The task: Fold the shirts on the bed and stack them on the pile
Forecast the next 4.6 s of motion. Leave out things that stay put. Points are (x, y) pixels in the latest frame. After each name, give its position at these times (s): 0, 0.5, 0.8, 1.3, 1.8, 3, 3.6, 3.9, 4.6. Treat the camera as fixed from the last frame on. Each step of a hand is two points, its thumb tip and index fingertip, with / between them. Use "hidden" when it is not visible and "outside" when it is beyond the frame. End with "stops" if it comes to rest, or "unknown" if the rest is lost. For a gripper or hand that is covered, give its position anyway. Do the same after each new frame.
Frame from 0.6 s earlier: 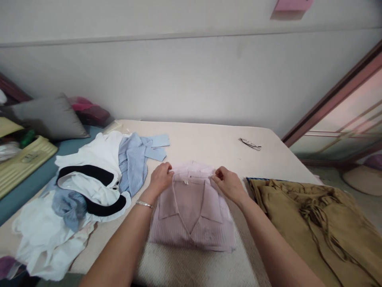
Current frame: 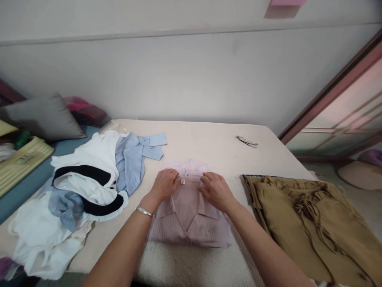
pale pink collared shirt: (190, 209) (189, 209) (189, 209) (191, 214) (190, 215) (190, 220) stops
left hand: (180, 179)/(179, 178) (174, 184)/(173, 180) (172, 182)/(172, 181) (171, 177)/(171, 179) (174, 194)/(173, 192) (169, 190)/(168, 193) (168, 191)/(165, 194) (171, 194)/(166, 194) (166, 200)/(168, 193)
right hand: (201, 187)/(200, 181) (205, 189)/(206, 182) (210, 189)/(212, 189) (211, 183)/(213, 184) (195, 194)/(199, 196) (207, 194)/(209, 196) (206, 195)/(209, 197) (205, 195)/(209, 197) (211, 200)/(210, 199)

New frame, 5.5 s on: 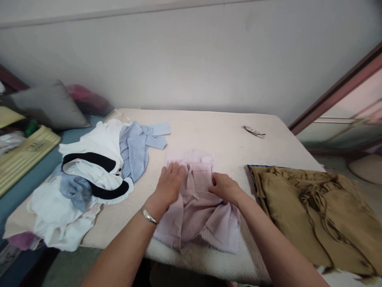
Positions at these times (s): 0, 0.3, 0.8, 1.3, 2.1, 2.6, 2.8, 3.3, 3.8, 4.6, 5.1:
left hand: (173, 187)/(183, 168) (175, 192)/(188, 177) (180, 175)/(187, 171) (185, 175)/(191, 175) (179, 157)/(180, 151) (175, 154)/(171, 152) (173, 155)/(168, 156) (173, 155)/(171, 153) (168, 160)/(173, 161) (185, 156)/(185, 156) (183, 174)/(191, 171)
right hand: (213, 188)/(213, 185) (204, 187)/(206, 178) (186, 189)/(187, 178) (193, 177)/(191, 177) (203, 157)/(205, 149) (205, 155)/(211, 152) (209, 158)/(212, 156) (207, 157)/(208, 155) (213, 167)/(208, 166) (210, 175)/(205, 175) (199, 173)/(199, 164)

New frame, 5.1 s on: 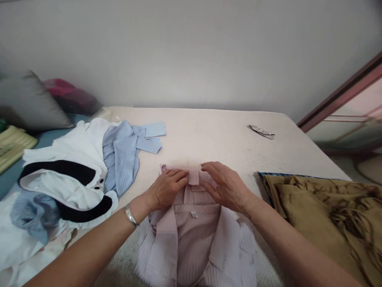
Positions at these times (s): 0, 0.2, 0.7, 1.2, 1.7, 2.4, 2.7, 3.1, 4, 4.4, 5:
pale pink collared shirt: (193, 226) (194, 228) (194, 235) (194, 238) (190, 224) (191, 222) (191, 222) (190, 222) (190, 217) (190, 213) (190, 213)
left hand: (180, 186)/(190, 182) (170, 190)/(183, 181) (192, 185)/(201, 183) (191, 185)/(198, 187) (174, 162)/(185, 175) (176, 174)/(172, 173) (169, 172)/(164, 169) (156, 204)/(145, 211) (182, 197)/(180, 175) stops
right hand: (201, 186)/(200, 174) (188, 211)/(185, 178) (190, 211)/(185, 184) (199, 218)/(201, 214) (189, 171)/(193, 171) (193, 169)/(195, 171) (193, 169)/(196, 172) (193, 169)/(196, 171) (221, 163)/(220, 169) (212, 190)/(213, 182) (203, 192)/(209, 176)

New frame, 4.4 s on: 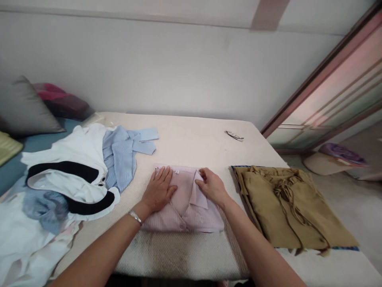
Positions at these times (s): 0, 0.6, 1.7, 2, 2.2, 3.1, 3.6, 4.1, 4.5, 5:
left hand: (175, 187)/(173, 172) (175, 185)/(173, 171) (152, 190)/(147, 200) (153, 193)/(148, 198) (152, 193)/(148, 196) (147, 192)/(143, 197) (156, 196)/(149, 195) (162, 190)/(155, 190) (156, 187)/(151, 189) (157, 191)/(151, 196)
right hand: (199, 181)/(199, 175) (192, 182)/(196, 170) (213, 188)/(213, 197) (211, 189)/(213, 195) (210, 184)/(213, 193) (212, 190)/(212, 193) (213, 191)/(212, 193) (211, 188)/(211, 192) (211, 185)/(212, 189) (200, 193)/(205, 196)

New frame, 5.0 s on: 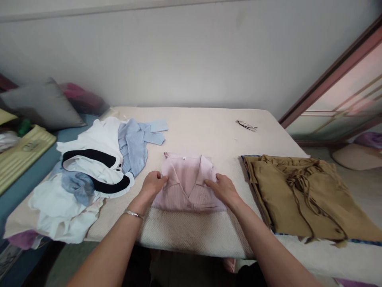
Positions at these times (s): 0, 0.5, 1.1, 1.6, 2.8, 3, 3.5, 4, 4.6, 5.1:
pale pink collared shirt: (189, 183) (189, 183) (194, 194) (194, 194) (193, 196) (194, 196) (194, 200) (194, 193) (194, 202) (195, 197)
left hand: (167, 177)/(161, 181) (171, 178)/(169, 177) (168, 183)/(162, 182) (171, 180)/(165, 178) (178, 177)/(175, 170) (179, 182)/(179, 176) (175, 197)/(182, 195) (175, 179)/(177, 173) (173, 197)/(180, 196) (174, 185)/(178, 181)
right hand: (207, 180)/(212, 183) (207, 177)/(209, 181) (214, 183)/(222, 184) (216, 180)/(219, 186) (216, 174)/(221, 178) (216, 181)/(221, 183) (216, 193)/(223, 190) (215, 179)/(220, 181) (215, 190)/(221, 189) (216, 182)/(221, 184)

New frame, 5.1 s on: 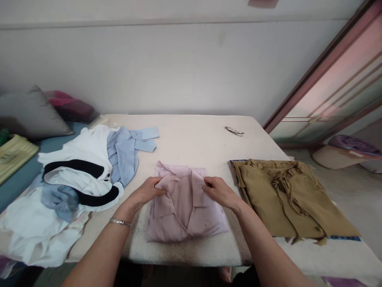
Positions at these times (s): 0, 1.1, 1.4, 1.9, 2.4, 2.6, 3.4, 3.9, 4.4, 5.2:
pale pink collared shirt: (186, 205) (187, 208) (187, 209) (186, 207) (186, 203) (185, 192) (184, 191) (183, 191) (182, 189) (296, 194)
left hand: (165, 194)/(168, 190) (175, 183)/(172, 184) (184, 168)/(183, 169) (169, 180)/(163, 183) (167, 188)/(157, 185) (165, 170)/(160, 170) (161, 180)/(159, 183) (164, 185)/(158, 187) (170, 189)/(168, 183) (279, 191)/(267, 172)
right hand: (206, 188)/(210, 190) (207, 200)/(210, 200) (205, 202)/(207, 202) (206, 199)/(209, 200) (206, 190)/(209, 192) (204, 172)/(207, 176) (206, 173)/(206, 169) (200, 180)/(206, 183) (197, 182)/(200, 182) (324, 187)/(319, 183)

